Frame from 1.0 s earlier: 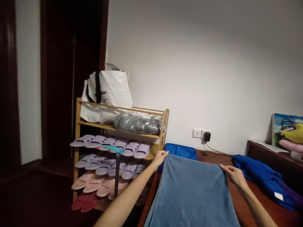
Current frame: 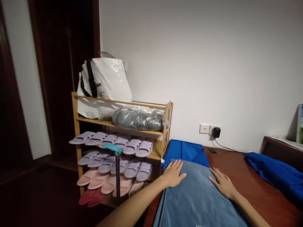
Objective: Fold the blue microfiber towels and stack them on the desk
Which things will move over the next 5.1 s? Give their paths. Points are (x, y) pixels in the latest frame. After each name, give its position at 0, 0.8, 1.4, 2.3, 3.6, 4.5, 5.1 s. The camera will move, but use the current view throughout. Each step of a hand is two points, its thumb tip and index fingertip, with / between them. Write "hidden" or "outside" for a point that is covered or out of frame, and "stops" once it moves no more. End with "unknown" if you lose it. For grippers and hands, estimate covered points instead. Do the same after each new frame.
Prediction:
grey-blue HAPPY LIFE towel: (198, 201) (204, 220) (202, 220) (195, 195) (199, 198) (196, 194) (195, 208)
left hand: (186, 173)/(184, 162) (188, 191)/(185, 173) (182, 179)/(180, 170) (180, 163)/(178, 158) (175, 160)/(175, 155) (175, 159)/(177, 156) (169, 178)/(172, 174)
right hand: (210, 176)/(210, 168) (220, 195)/(219, 180) (224, 192)/(221, 181) (215, 177)/(215, 170) (222, 173)/(219, 168) (224, 181)/(223, 176) (234, 207)/(227, 192)

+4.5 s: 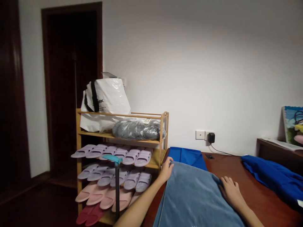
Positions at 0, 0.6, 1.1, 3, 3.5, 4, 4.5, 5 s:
grey-blue HAPPY LIFE towel: (195, 201) (194, 214) (187, 221) outside stops
bright blue microfiber towel: (187, 159) (187, 159) (187, 159) (187, 167) (181, 163) (181, 166) (180, 169) (181, 170)
left hand: (172, 165)/(174, 163) (166, 184)/(168, 180) (179, 185)/(179, 175) (178, 196)/(180, 181) (179, 194)/(177, 180) (181, 181)/(181, 173) (180, 183)/(180, 174) (182, 177)/(181, 170)
right hand: (220, 185)/(219, 180) (229, 209)/(223, 196) (199, 196)/(201, 184) (202, 153)/(203, 152) (201, 184)/(200, 174) (207, 194)/(204, 185) (214, 192)/(208, 186) (203, 184)/(201, 175)

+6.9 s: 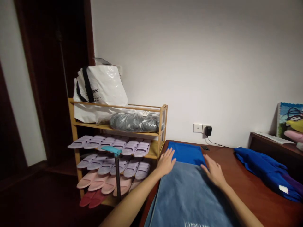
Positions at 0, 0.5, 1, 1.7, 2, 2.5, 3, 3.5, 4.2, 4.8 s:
grey-blue HAPPY LIFE towel: (192, 199) (192, 215) outside outside (201, 201) (187, 199) (187, 196) (188, 189) (188, 161) (187, 155)
left hand: (175, 159)/(175, 152) (177, 172)/(175, 165) (169, 212)/(169, 196) (146, 187)/(144, 187) (149, 142)/(147, 143) (172, 157)/(171, 148) (175, 169)/(173, 162) (176, 218)/(180, 194) (188, 178)/(189, 167) (187, 167)/(187, 159)
right hand: (204, 166)/(205, 157) (202, 179)/(202, 169) (222, 222)/(216, 201) (255, 212)/(249, 203) (247, 160)/(241, 154) (200, 160)/(203, 154) (198, 169)/(202, 162) (197, 218)/(193, 194) (192, 176)/(193, 166) (242, 171)/(243, 170)

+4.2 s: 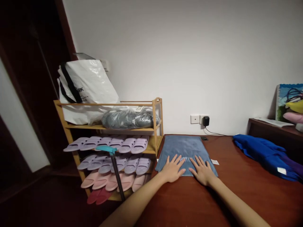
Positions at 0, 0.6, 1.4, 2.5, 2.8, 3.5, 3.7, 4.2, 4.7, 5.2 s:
bright blue microfiber towel: (259, 155) (259, 155) (259, 152) (223, 194) (201, 214) outside outside outside outside outside
left hand: (186, 171)/(186, 160) (184, 161)/(185, 153) unknown
right hand: (189, 169)/(191, 159) (240, 160)/(241, 158) (256, 157)/(257, 158) outside/(213, 208) unknown

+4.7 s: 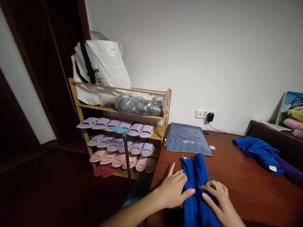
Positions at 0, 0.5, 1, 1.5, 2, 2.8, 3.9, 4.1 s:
bright blue microfiber towel: (199, 191) (201, 191) (209, 199) (215, 196) (227, 199) (234, 199) (222, 195) (215, 195)
left hand: (194, 190)/(191, 181) (196, 194)/(193, 175) (183, 189)/(186, 171) (199, 192)/(196, 173) (196, 184)/(193, 169) (192, 171)/(190, 160) (173, 171)/(170, 163) (172, 161)/(171, 159)
right hand: (203, 194)/(199, 187) (201, 201)/(196, 185) (233, 200)/(228, 191) (232, 195)/(227, 182) (267, 195)/(261, 182) (283, 191)/(284, 181) unknown

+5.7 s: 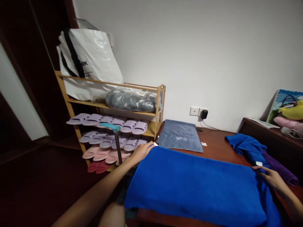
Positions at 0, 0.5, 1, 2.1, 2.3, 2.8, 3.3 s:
bright blue microfiber towel: (199, 185) (194, 170) (188, 164) (204, 181) (206, 181) (212, 180) (208, 179)
left hand: (154, 146)/(154, 147) (154, 137)/(154, 140) (153, 138)/(154, 138) (165, 158)/(164, 148) unknown
right hand: (257, 170)/(253, 170) (243, 154)/(242, 155) (236, 148)/(234, 148) (262, 194)/(257, 184) unknown

